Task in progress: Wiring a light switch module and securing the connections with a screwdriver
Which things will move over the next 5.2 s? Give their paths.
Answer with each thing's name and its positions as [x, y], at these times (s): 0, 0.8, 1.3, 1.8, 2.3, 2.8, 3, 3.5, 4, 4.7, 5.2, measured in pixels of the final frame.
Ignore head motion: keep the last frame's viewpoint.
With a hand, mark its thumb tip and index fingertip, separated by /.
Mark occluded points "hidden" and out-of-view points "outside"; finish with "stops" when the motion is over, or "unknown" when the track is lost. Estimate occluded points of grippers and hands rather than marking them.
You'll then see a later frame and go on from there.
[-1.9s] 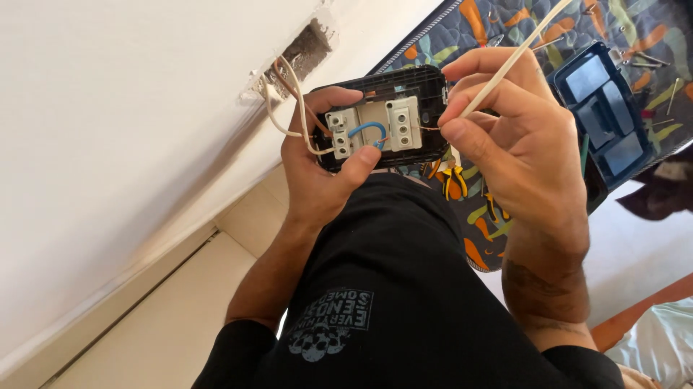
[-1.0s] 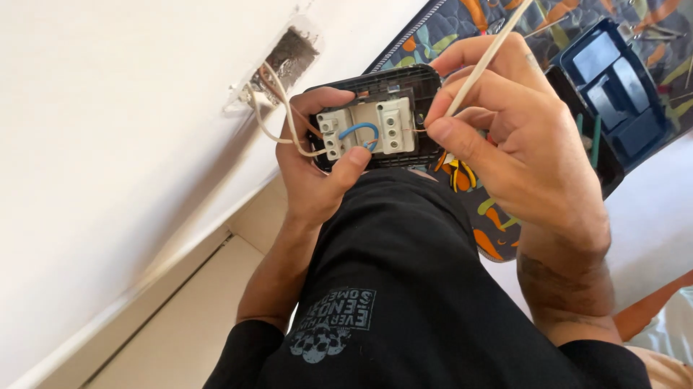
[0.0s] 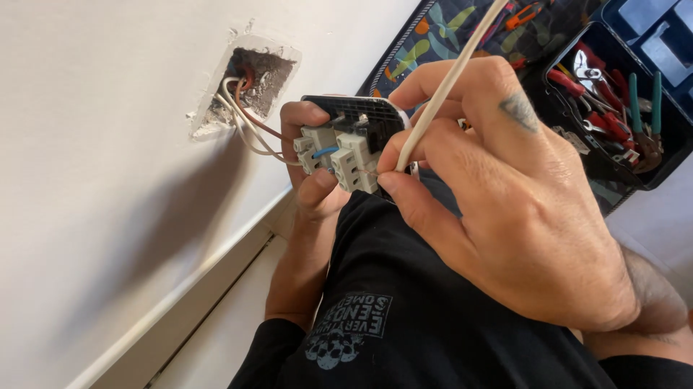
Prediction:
black light switch plate with white modules: [352, 143] [352, 139] [353, 135] [364, 118] [359, 111] [359, 115] [358, 114] [354, 113] [350, 111] [347, 111] [358, 105]
white two-core cable: [446, 86] [447, 82] [450, 75] [454, 56] [487, 43] [506, 46] [505, 52] [492, 46] [464, 43] [432, 39] [420, 69]
left hand: [328, 171]/[318, 113] [332, 169]/[318, 115] [334, 170]/[316, 110] [352, 157]/[326, 106] [373, 142]/[332, 102] [377, 152]/[334, 103] [376, 149]/[332, 103] [373, 142]/[329, 103] [373, 137]/[326, 100] [371, 134]/[325, 107] [379, 132]/[332, 104]
right hand: [394, 179]/[405, 159] [399, 169]/[415, 151] [396, 164]/[408, 145] [400, 135]/[404, 118] [418, 108]/[415, 81] [425, 110]/[423, 93] [422, 111]/[423, 93] [417, 111]/[414, 90] [405, 102]/[401, 80] [418, 106]/[431, 58] [406, 132]/[430, 71]

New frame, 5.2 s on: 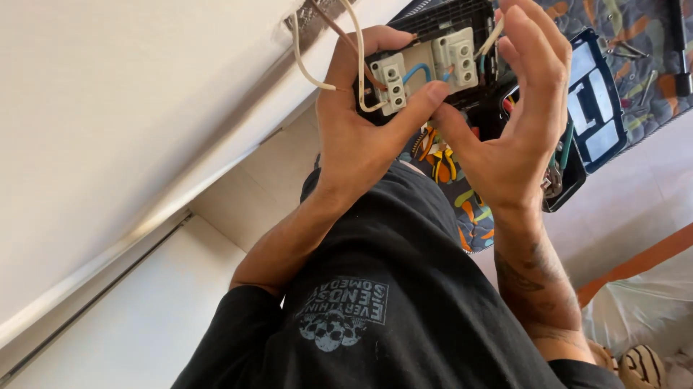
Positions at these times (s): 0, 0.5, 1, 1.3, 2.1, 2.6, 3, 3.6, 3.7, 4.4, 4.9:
black light switch plate with white modules: [428, 59] [428, 57] [427, 61] [428, 58] [428, 62] [433, 59] [428, 61] [436, 71] [435, 72] [426, 84] [440, 74]
white two-core cable: [493, 38] [496, 42] [496, 42] [496, 42] [496, 42] [496, 42] [535, 20] [519, 56] [508, 63] outside outside
left hand: [437, 91]/[404, 53] [435, 101]/[406, 47] [431, 93]/[408, 43] [433, 91]/[409, 41] [431, 99]/[403, 37] [429, 113]/[399, 41] [420, 119]/[399, 43] [418, 124]/[401, 46] [418, 124]/[401, 48] [417, 134]/[397, 57] [392, 161]/[358, 162]
right hand: [442, 104]/[519, 32] [469, 103]/[499, 35] [479, 98]/[490, 56] [477, 89]/[492, 58] [479, 84]/[468, 59] [496, 114]/[545, 3] [561, 17]/outside [566, 42]/[549, 36] [536, 44]/[538, 44] [467, 153]/[504, 4] [485, 152]/[522, 39]

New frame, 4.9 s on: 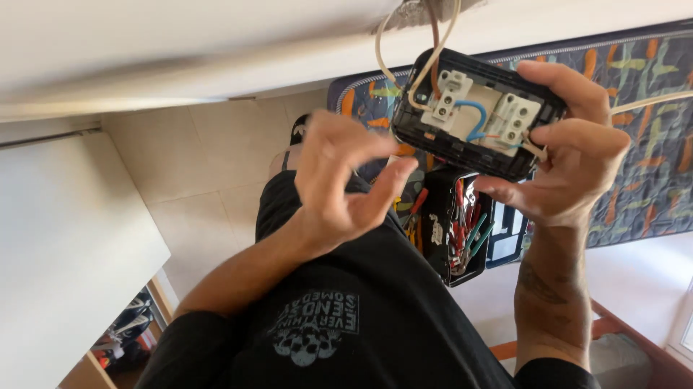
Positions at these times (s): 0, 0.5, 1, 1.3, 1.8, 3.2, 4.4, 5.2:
black light switch plate with white modules: [480, 115] [476, 115] [465, 111] [468, 108] [445, 109] [451, 111] [440, 105] [442, 89]
left hand: [410, 161]/[388, 144] [475, 166]/[470, 136] [465, 160]/[468, 122] [447, 153]/[451, 116] [440, 163]/[385, 72] [449, 137]/[427, 71] [450, 125]/[427, 73] [441, 122]/[415, 54]
right hand: [479, 192]/[551, 121] [484, 184]/[553, 126] [488, 180]/[544, 116] [495, 179]/[543, 117] [476, 167]/[522, 117] [496, 132]/[518, 115] [519, 116]/[534, 91] [484, 113]/[460, 91]

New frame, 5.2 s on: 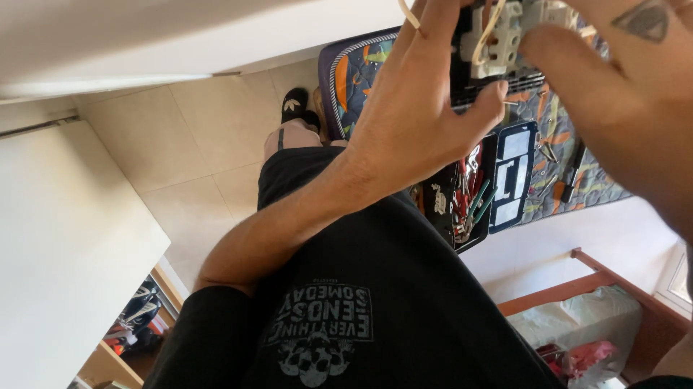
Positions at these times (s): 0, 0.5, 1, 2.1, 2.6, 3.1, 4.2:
black light switch plate with white modules: [509, 45] [532, 45] [542, 41] [546, 43] [564, 46] [620, 54] [622, 42]
left hand: [498, 89]/outside [538, 77]/[496, 3] [556, 64]/[517, 17] [567, 72]/[527, 12] [518, 116]/[481, 38] unknown
right hand: [556, 77]/[530, 48] [564, 48]/[563, 34] [595, 77]/[622, 55] [636, 52]/[676, 3] [628, 69]/outside [596, 64]/[659, 17] [581, 50]/[649, 8]

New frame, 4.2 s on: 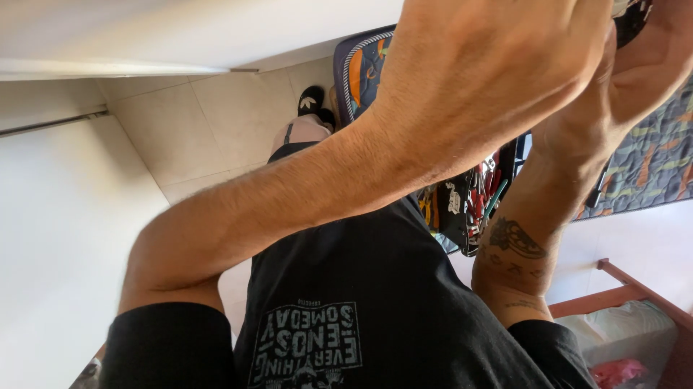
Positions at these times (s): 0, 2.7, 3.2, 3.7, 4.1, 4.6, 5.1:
black light switch plate with white modules: [630, 15] [593, 11] [612, 20] [602, 39] [590, 59] [589, 61] [585, 73]
right hand: [590, 31]/outside [575, 44]/outside [568, 31]/outside [552, 66]/[677, 5] [524, 92]/[642, 65] [524, 108]/[617, 94] [518, 113]/[603, 109]

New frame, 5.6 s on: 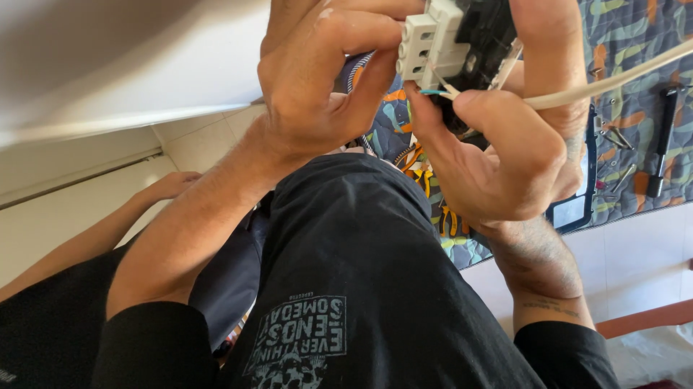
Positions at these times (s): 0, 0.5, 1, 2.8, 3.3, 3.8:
black light switch plate with white modules: [460, 54] [461, 41] [456, 37] [479, 33] [470, 57] [462, 78]
white two-core cable: [596, 89] [596, 18] hidden hidden hidden hidden
left hand: [393, 24]/[395, 32] [391, 43]/[407, 22] [396, 36]/[412, 4] unknown
right hand: [418, 101]/[477, 85] [437, 83]/[517, 27] outside [435, 83]/[495, 8] [448, 105]/outside [602, 57]/[585, 52]

